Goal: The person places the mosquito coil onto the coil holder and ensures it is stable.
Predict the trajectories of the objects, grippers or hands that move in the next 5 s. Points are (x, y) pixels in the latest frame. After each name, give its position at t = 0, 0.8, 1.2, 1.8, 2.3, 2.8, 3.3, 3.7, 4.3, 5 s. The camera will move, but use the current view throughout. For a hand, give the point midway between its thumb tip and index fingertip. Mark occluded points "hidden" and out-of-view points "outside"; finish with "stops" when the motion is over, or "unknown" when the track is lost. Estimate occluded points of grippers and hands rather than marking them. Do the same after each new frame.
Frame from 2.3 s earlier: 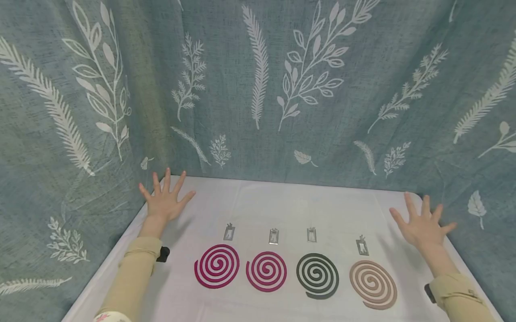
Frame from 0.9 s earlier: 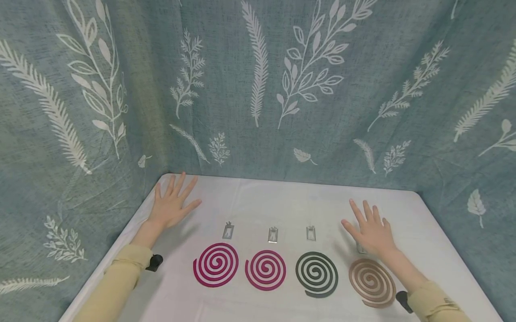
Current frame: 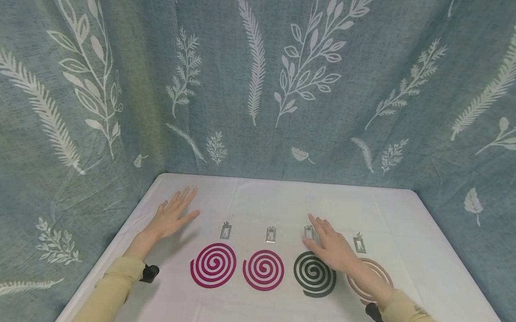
left hand: (190, 198) (194, 218) (196, 229) (201, 242) (202, 246) (200, 246) (200, 247) (201, 248) (201, 246) (201, 243)
right hand: (295, 224) (274, 237) (265, 242) (252, 249) (237, 253) (225, 260) (223, 259) (222, 258) (223, 255) (226, 249)

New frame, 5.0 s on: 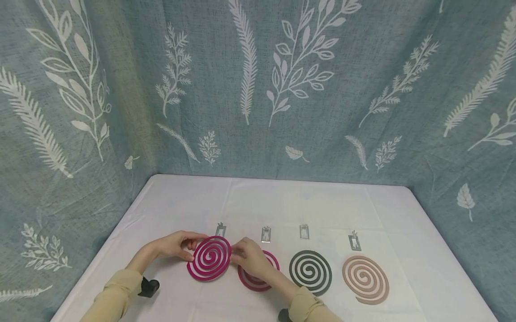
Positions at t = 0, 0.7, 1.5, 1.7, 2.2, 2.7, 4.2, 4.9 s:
magenta spiral mosquito coil: (210, 259) (212, 256) (212, 254) (213, 253) (213, 253) (213, 249) (221, 217) (219, 206)
left hand: (195, 245) (194, 244) (192, 243) (193, 242) (193, 241) (192, 238) (193, 213) (193, 204)
right hand: (220, 250) (220, 248) (220, 245) (221, 246) (222, 245) (224, 243) (233, 214) (232, 207)

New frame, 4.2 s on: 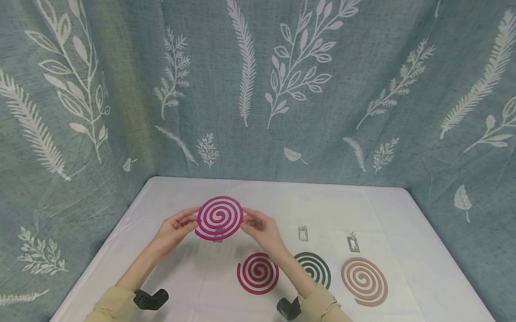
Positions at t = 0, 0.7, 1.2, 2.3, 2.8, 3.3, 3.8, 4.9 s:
magenta spiral mosquito coil: (219, 218) (218, 208) (219, 209) (219, 221) (220, 222) (220, 223) (219, 224) (219, 227)
right hand: (232, 215) (231, 209) (231, 210) (230, 223) (229, 224) stops

